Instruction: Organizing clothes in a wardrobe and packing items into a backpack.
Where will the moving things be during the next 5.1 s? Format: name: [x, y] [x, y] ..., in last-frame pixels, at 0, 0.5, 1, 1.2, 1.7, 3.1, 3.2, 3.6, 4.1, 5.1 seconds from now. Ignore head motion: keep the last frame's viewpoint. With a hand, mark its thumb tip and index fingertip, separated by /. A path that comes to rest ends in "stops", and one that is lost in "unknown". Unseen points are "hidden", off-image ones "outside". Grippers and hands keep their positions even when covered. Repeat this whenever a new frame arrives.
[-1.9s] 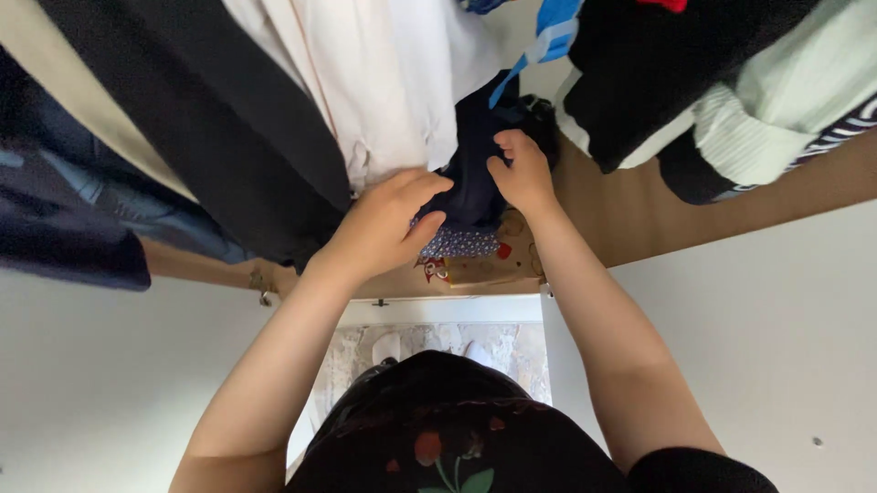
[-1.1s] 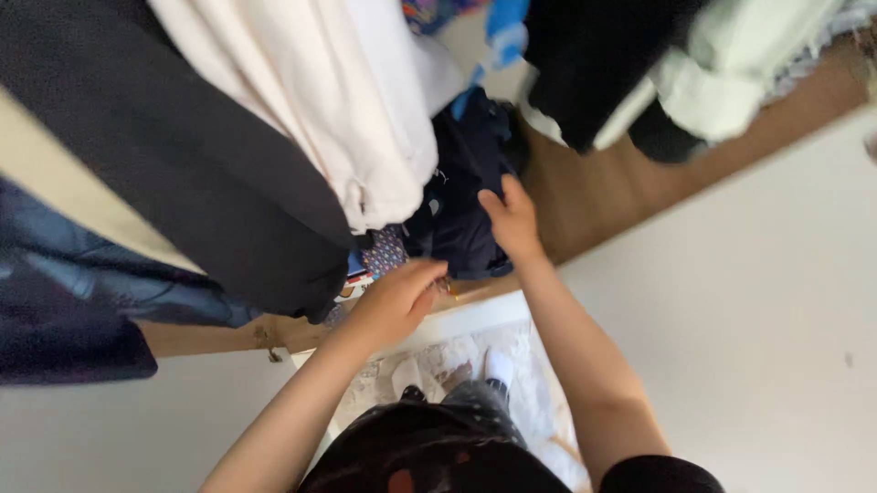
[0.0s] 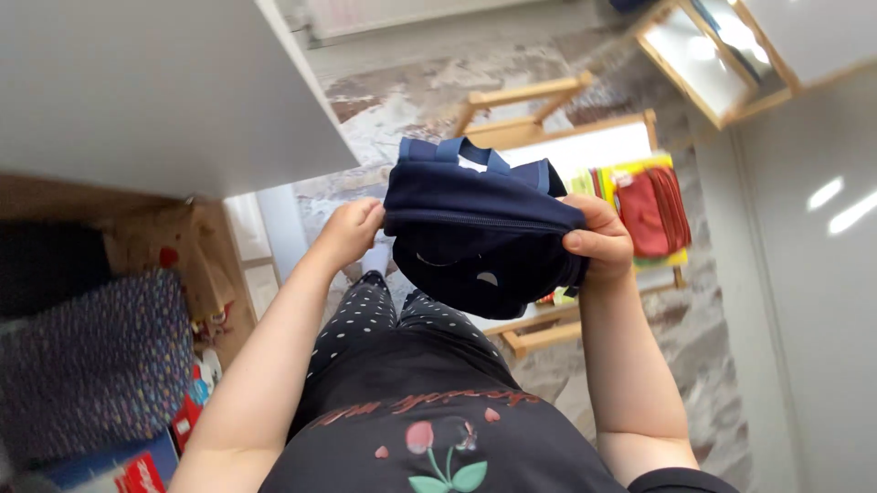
navy backpack: [482, 227] [573, 241] [600, 238] [615, 230] [606, 232] [570, 251] stops
black shorts with white stripes: hidden hidden hidden hidden hidden [557, 248] [595, 240] [740, 188] [663, 83] [567, 186]
left hand: [383, 209]/[385, 222] [503, 202]/[475, 208] [547, 239]/[522, 237] [544, 239]/[525, 235] [522, 239]/[527, 231] [533, 238]/[569, 214] [554, 245]/[587, 217] [688, 160]/[715, 130] [517, 79]/[516, 48] [569, 137]/[585, 119]
right hand: [576, 239]/[555, 212] [601, 319]/[605, 298] [562, 280]/[586, 269] [528, 240]/[550, 238] [575, 255]/[576, 258] [559, 279]/[560, 255] [601, 280]/[611, 244] [826, 234]/[854, 234] [725, 44]/[738, 53] [572, 207]/[624, 85]

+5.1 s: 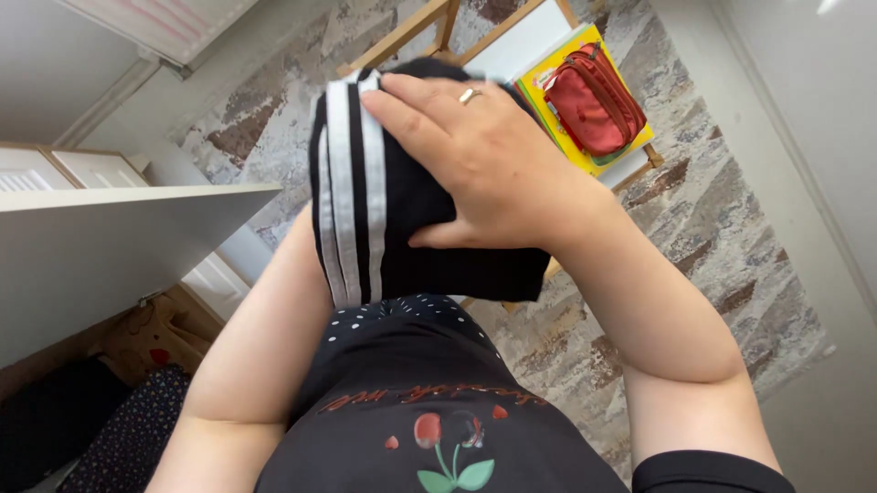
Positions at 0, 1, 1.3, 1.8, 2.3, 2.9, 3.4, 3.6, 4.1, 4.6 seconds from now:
navy backpack: [464, 253] [464, 253] [451, 218] [452, 236] [452, 236] [452, 236] [452, 236] [452, 236] hidden hidden
black shorts with white stripes: [411, 205] [507, 90] [507, 72] [422, 64] [223, 166] [305, 281] [88, 281] outside outside outside
small white T-shirt: [458, 234] [458, 234] [453, 235] [444, 238] [472, 122] [352, 164] [223, 211] outside outside outside
white wardrobe door with medals and target: [110, 260] [110, 260] [110, 260] [110, 260] [40, 275] [138, 423] [298, 396] stops
left hand: [399, 136]/[417, 96] [435, 62]/[449, 56] [477, 61]/[475, 49] [383, 65]/[377, 33] [213, 142]/[195, 133] [286, 271]/[285, 268] [117, 297]/[95, 283] [4, 330]/outside outside outside
right hand: [421, 233]/[374, 102] [445, 256]/[443, 252] [409, 216]/[420, 197] [475, 253]/[447, 240] [517, 145]/[509, 58] [395, 175]/[361, 119] [212, 191]/[216, 185] [45, 208]/[24, 190] outside outside

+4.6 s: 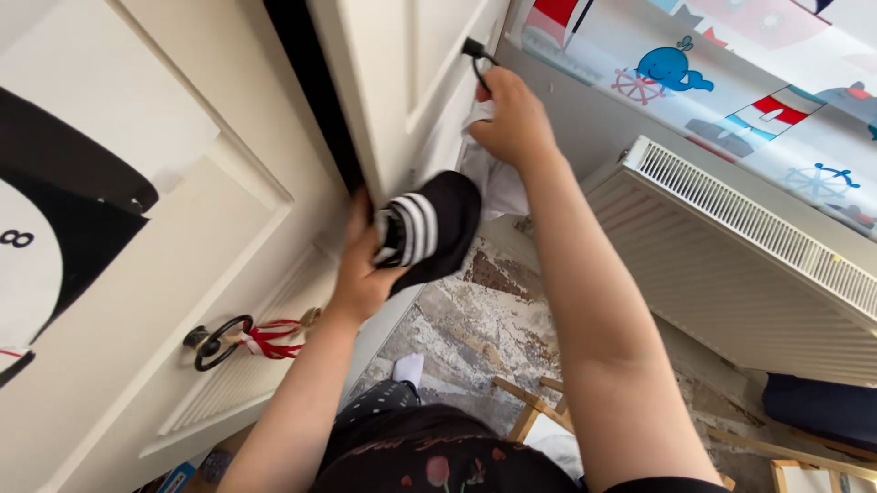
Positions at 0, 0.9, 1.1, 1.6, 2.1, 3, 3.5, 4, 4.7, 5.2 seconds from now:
black shorts with white stripes: [428, 230] [585, 214] [568, 187] [474, 198] [426, 186] [397, 185] [397, 185] [397, 185] [397, 185] hidden
small white T-shirt: [491, 171] [634, 239] [620, 247] [506, 237] [457, 223] [449, 220] [440, 210] [451, 217] [456, 217] [411, 210]
plain white wardrobe door with ring handle: [418, 82] [686, 60] outside stops
left hand: [414, 253]/[399, 205] [550, 237]/[555, 210] [526, 216]/[524, 198] [448, 223]/[439, 205] [399, 201]/[386, 187] [432, 211]/[430, 208] [412, 196]/[403, 193] [445, 207]/[449, 201] [444, 208]/[450, 208] [379, 178]/[374, 178]
right hand: [478, 120]/[488, 94] [627, 230]/[645, 186] [618, 247]/[611, 224] [515, 183]/[494, 184] [466, 170]/[449, 169] [453, 187]/[448, 184] [458, 195]/[452, 190] [463, 202]/[454, 193] [459, 204]/[454, 202] [433, 143]/[428, 142]

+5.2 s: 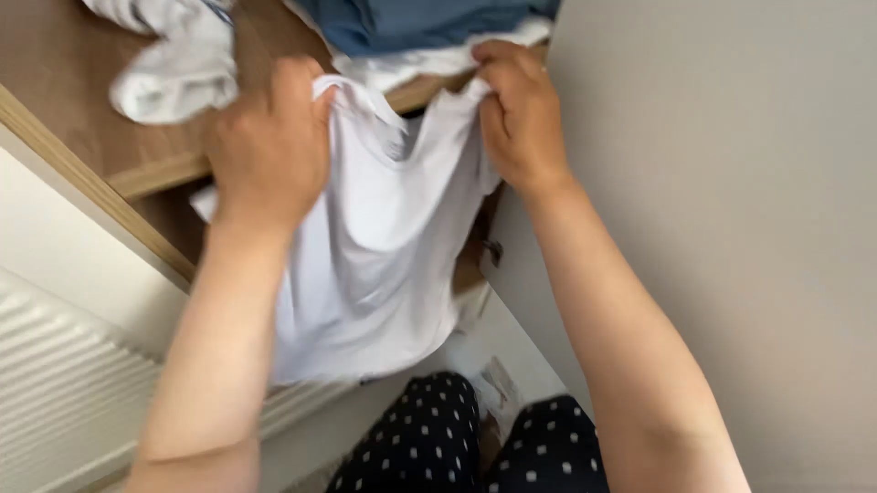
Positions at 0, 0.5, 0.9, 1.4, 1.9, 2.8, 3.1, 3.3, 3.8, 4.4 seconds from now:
small white T-shirt: [377, 226] [397, 148] [393, 130] [368, 60] hidden hidden hidden hidden hidden hidden
left hand: [318, 96]/[302, 86] [325, 71]/[308, 68] [318, 83]/[304, 85] outside/[137, 9] unknown
right hand: [501, 93]/[486, 79] [487, 75]/[472, 64] [478, 74]/[466, 66] [554, 26]/[530, 14] unknown

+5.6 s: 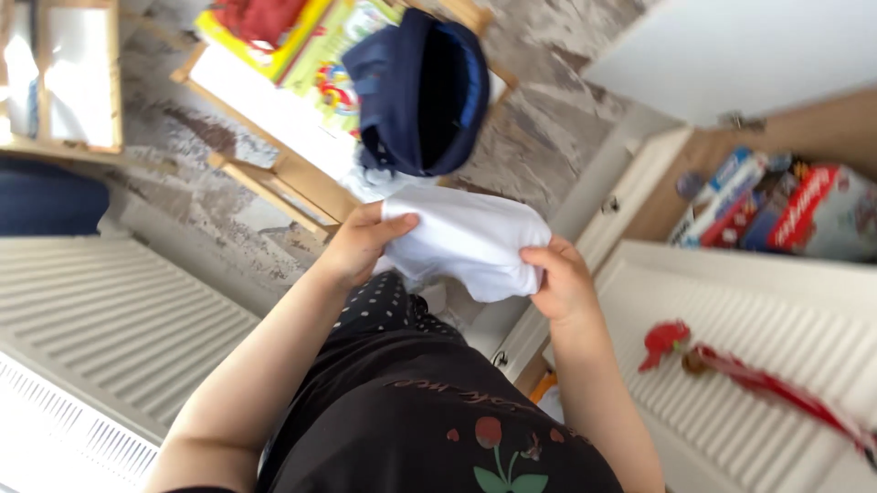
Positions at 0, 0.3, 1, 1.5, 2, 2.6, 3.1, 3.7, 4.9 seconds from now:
small white T-shirt: [463, 242] [338, 195] outside [294, 71] [309, 88] [280, 57] outside hidden outside
left hand: [410, 218]/[422, 212] [262, 161]/[273, 160] [210, 7]/[222, 2] [255, 93]/[254, 101] [286, 105]/[269, 102] [213, 44]/[269, 32] [561, 373]/[640, 358] unknown
right hand: [529, 253]/[513, 232] [406, 195]/[390, 175] [324, 63]/[336, 54] [331, 130]/[336, 129] [333, 113]/[365, 114] [323, 104]/[355, 95] outside unknown

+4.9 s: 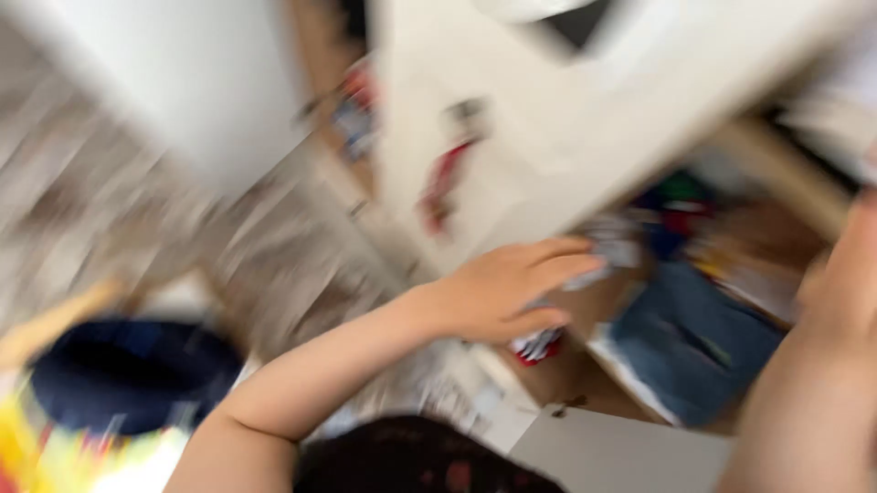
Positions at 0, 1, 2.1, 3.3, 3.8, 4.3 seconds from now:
navy backpack: [134, 373] [207, 380] [208, 365] stops
dark gray drawstring shorts: hidden hidden [136, 317] [312, 210] [380, 152] [387, 86]
left hand: [560, 314]/[587, 254] [94, 466]/[94, 464] outside [200, 170]/[200, 81] [232, 28]/[215, 31] unknown

